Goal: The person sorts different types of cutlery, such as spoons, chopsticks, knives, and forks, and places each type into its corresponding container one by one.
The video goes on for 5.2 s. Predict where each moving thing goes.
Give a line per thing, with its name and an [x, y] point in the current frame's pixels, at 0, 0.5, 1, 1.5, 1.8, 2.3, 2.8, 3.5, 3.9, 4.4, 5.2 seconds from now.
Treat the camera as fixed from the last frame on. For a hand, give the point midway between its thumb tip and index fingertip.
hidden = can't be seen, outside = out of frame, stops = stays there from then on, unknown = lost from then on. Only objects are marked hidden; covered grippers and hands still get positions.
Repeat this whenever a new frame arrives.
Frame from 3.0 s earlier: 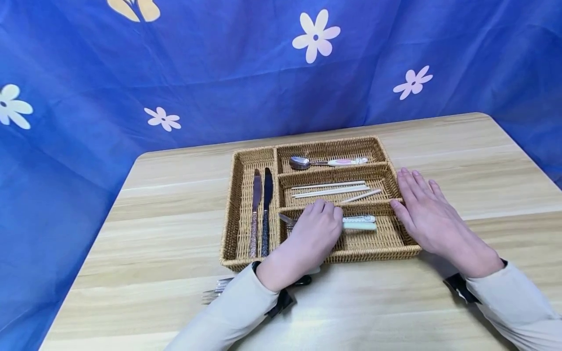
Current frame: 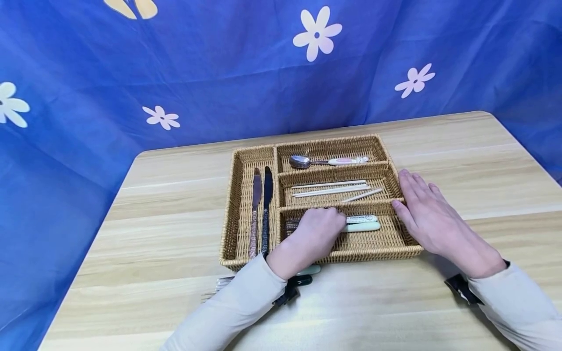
dark green-handled fork: [259, 289] [259, 289] [259, 289] [259, 289] [258, 288] [258, 290] [258, 292] [268, 290] [270, 289] [294, 253] [333, 233]
left hand: [317, 230] [286, 231] [252, 271] [258, 292] [251, 287] [248, 289] [249, 291] [258, 292] [266, 288] [278, 260] [323, 236]

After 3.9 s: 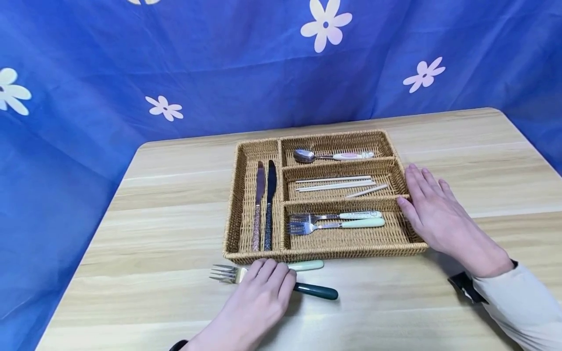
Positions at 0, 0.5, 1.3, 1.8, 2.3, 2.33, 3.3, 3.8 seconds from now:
dark green-handled fork: [274, 283] [299, 247] [337, 228] [338, 226] [339, 228] [339, 228] stops
left hand: [269, 281] [283, 254] [327, 231] [327, 232] [328, 230] [328, 230] [328, 226] [302, 280]

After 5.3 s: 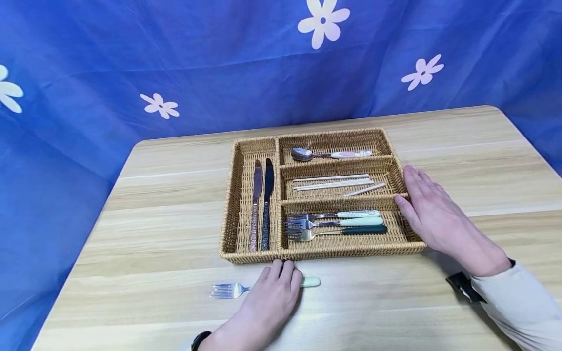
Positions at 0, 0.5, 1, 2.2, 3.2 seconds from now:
mint-handled fork: [266, 287] [267, 292] [271, 277] [335, 232] [338, 231]
left hand: [271, 286] [279, 288] [288, 269] [341, 233] [348, 236]

